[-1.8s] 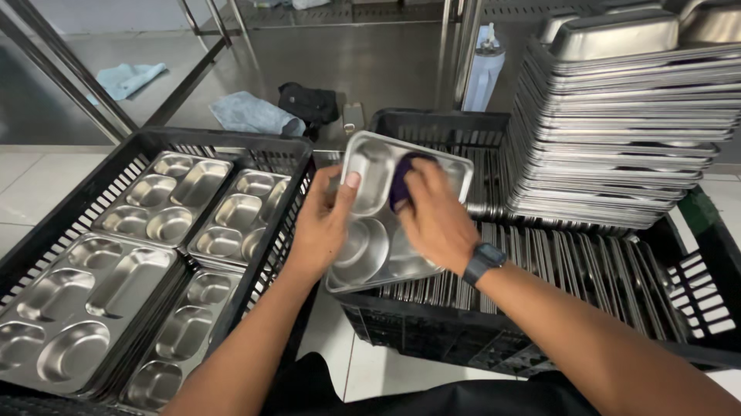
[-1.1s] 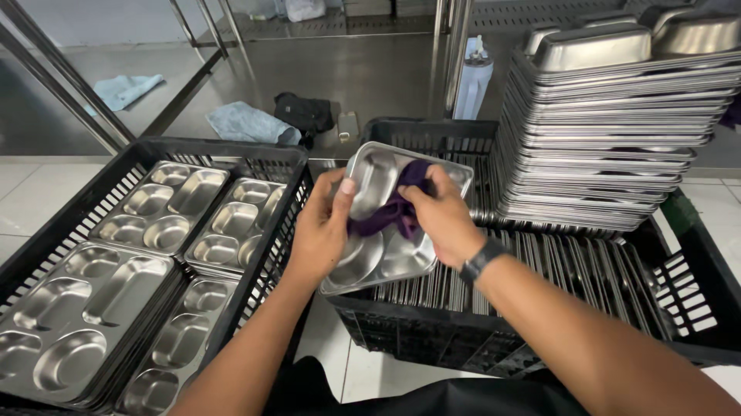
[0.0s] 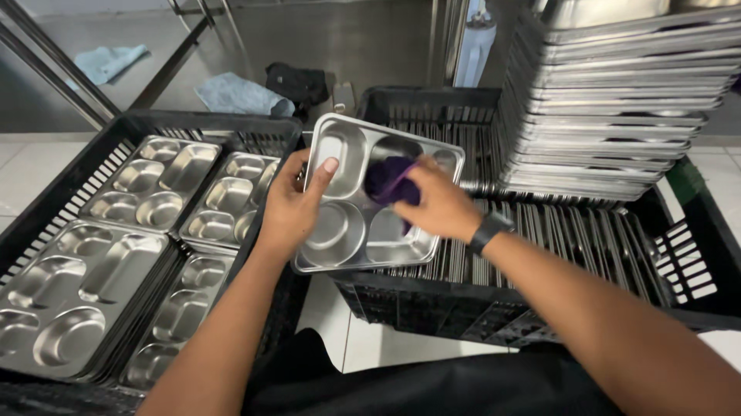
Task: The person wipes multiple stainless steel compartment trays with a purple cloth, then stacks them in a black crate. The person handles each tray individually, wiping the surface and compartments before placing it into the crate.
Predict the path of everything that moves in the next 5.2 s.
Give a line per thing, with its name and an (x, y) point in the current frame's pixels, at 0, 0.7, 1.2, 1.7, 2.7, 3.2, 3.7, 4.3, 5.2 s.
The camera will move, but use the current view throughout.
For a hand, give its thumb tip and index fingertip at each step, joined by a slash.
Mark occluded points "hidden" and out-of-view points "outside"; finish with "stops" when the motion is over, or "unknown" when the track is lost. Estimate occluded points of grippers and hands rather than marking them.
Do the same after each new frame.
purple wiping cloth: (391, 183) (430, 170) (394, 177) (354, 106) (462, 180) (377, 215) (424, 174) (435, 146) (389, 152)
steel compartment tray: (376, 196) (368, 197) (373, 195) (382, 209) (341, 142) (344, 57) (336, 72) (368, 39) (307, 56)
left hand: (333, 165)/(328, 157) (330, 175)/(320, 168) (333, 171)/(324, 161) (344, 193)/(344, 152) (277, 153)/(274, 137) (254, 126)/(286, 102) (318, 114)/(318, 107) (279, 120)/(281, 131) (158, 130)/(230, 109)
right hand: (397, 209)/(394, 183) (396, 188)/(423, 194) (391, 210)/(402, 184) (344, 121)/(369, 96) (475, 139)/(487, 134) (375, 174)/(420, 152) (405, 156)/(427, 135) (436, 117)/(478, 139) (353, 152)/(373, 95)

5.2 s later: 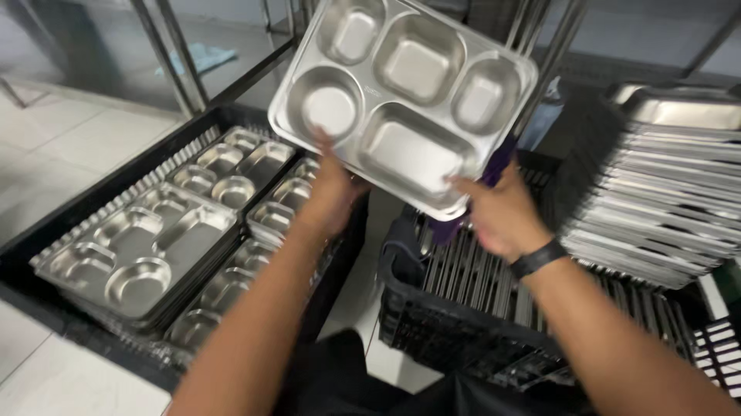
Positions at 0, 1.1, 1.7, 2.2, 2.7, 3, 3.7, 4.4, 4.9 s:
purple wiping cloth: (480, 191) (330, 203) (654, 179) outside (737, 199) (726, 186) (681, 163) (582, 197) (607, 206)
steel compartment tray: (403, 98) (157, 237) stops
steel compartment tray: (689, 110) (689, 110) (689, 110) outside (740, 102) (718, 90) (617, 81) (520, 128) (470, 142)
stack of steel trays: (666, 162) (666, 162) (666, 162) (731, 152) (714, 148) (702, 141) (666, 121) (577, 145) (535, 146)
left hand: (315, 127)/(352, 125) (150, 290)/(139, 279) (530, 208)/(527, 175) (711, 76)/(629, 85) (672, 101)/(624, 101) (627, 111)/(595, 111) (562, 110)/(523, 112) (506, 166)/(468, 161) (494, 160)/(469, 132)
right hand: (451, 184)/(476, 142) (329, 225)/(335, 205) (740, 131)/outside outside outside outside (683, 98)/outside (568, 132)/(615, 108) (617, 131)/(675, 127)

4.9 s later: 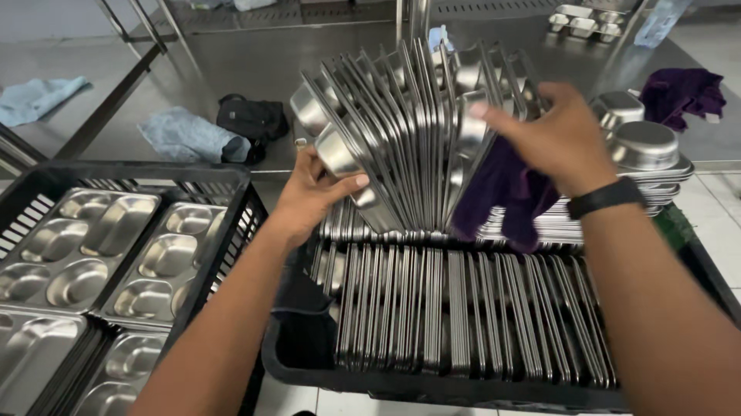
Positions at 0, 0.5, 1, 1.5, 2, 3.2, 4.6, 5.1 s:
purple wiping cloth: (504, 194) (456, 218) (468, 255) (499, 184) (470, 223) (465, 260) (449, 212) (467, 209)
steel compartment tray: (342, 153) (345, 155) (334, 199) (399, 202) (406, 154) (401, 189) (382, 155) (385, 172)
stack of steel trays: (411, 141) (402, 140) (382, 182) (416, 157) (416, 114) (398, 136) (372, 145) (375, 157)
left hand: (362, 178)/(334, 143) (333, 121)/(346, 135) (351, 181)/(331, 185) (465, 185)/(413, 181) (364, 128)/(370, 135) (335, 101)/(362, 115) (297, 115)/(299, 140) (294, 135)/(307, 138)
right hand: (487, 108)/(551, 82) (429, 186)/(445, 162) (436, 218)/(432, 215) (498, 116)/(511, 82) (435, 150)/(480, 100) (420, 186)/(483, 171) (458, 115)/(448, 124) (469, 114)/(442, 126)

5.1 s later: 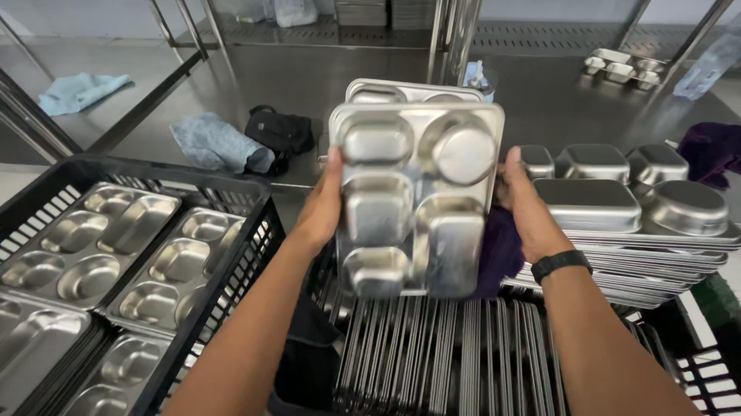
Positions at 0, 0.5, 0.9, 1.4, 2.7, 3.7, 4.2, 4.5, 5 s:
purple wiping cloth: (499, 250) (492, 273) (499, 241) (499, 257) (485, 256) (339, 320) (225, 308) (233, 290) (320, 289)
steel compartment tray: (417, 201) (408, 243) (403, 242) (405, 256) (411, 247) (357, 263) (319, 333) (323, 343) (305, 342)
stack of steel trays: (417, 191) (411, 220) (404, 219) (405, 232) stops
left hand: (330, 154)/(340, 157) (333, 183)/(343, 204) (329, 176)/(313, 163) (357, 223)/(339, 188) (406, 259)/(352, 221) (171, 230)/(261, 228) (145, 270)/(250, 239) (169, 275)/(247, 257) (197, 279)/(243, 256)
right hand: (514, 152)/(479, 160) (480, 156)/(481, 185) (488, 147)/(512, 170) (482, 148)/(511, 155) (497, 241)/(509, 233) (358, 361)/(309, 368) (251, 373)/(256, 327) (217, 381)/(219, 334) (321, 332)/(318, 279)

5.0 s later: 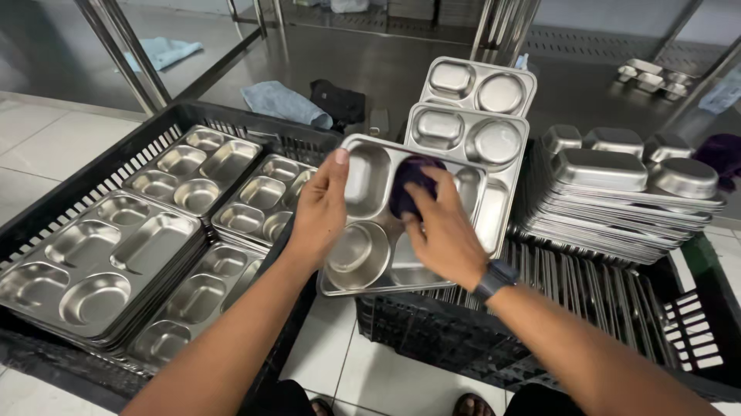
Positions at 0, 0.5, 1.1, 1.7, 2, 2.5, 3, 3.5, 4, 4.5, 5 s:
purple wiping cloth: (412, 185) (380, 218) (401, 256) (409, 267) (422, 194) (474, 203) (468, 234) (444, 180) (511, 178) (476, 200) (458, 176)
steel compartment tray: (401, 217) (397, 222) (398, 221) (405, 221) (409, 225) (408, 222) (413, 220) (402, 228) (402, 197) (387, 138) (387, 94)
left hand: (341, 158)/(360, 156) (322, 159)/(347, 166) (326, 159)/(345, 171) (344, 160)/(355, 157) (351, 161)/(359, 151) (345, 159)/(358, 156) (363, 159)/(366, 149) (374, 171)/(375, 165) (309, 128)/(316, 121) (262, 125)/(271, 117) (255, 129)/(248, 115)
right hand: (409, 216)/(411, 178) (394, 265)/(376, 238) (424, 285)/(406, 263) (403, 287)/(409, 262) (441, 231)/(425, 197) (488, 236)/(474, 208) (464, 209)/(475, 205) (433, 195)/(449, 159) (508, 164)/(511, 157) (503, 159)/(477, 173) (467, 150)/(443, 170)

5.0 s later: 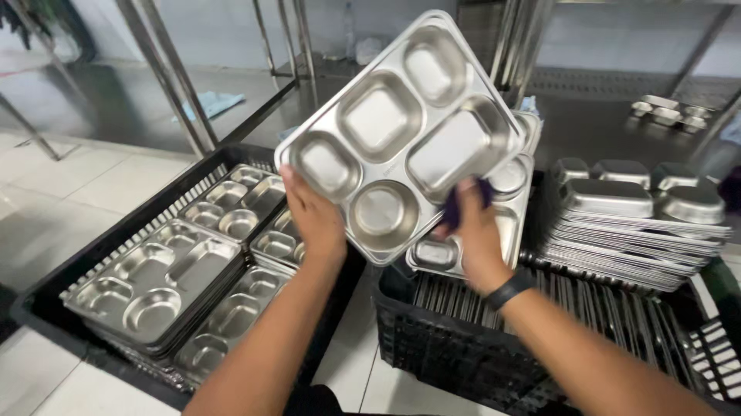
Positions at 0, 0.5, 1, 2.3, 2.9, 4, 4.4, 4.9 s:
purple wiping cloth: (463, 206) (425, 216) (437, 230) (543, 225) (508, 232) (383, 231) (426, 228) (464, 225)
steel compartment tray: (399, 139) (198, 257) (162, 282) stops
steel compartment tray: (475, 214) (475, 214) (475, 214) (473, 206) (433, 167) (433, 250) (427, 252) (416, 258)
left hand: (292, 169)/(286, 158) (106, 243)/(107, 238) (206, 301)/(175, 314) (459, 209)/(413, 185) (385, 165)/(379, 149) (360, 182)/(379, 198) (364, 180)/(382, 191) (366, 186)/(370, 207)
right hand: (469, 183)/(451, 201) (424, 200)/(425, 201) (431, 219)/(436, 219) (545, 200)/(552, 206) (484, 233)/(491, 217) (383, 272)/(391, 248) (420, 242)/(428, 217) (469, 217)/(480, 203)

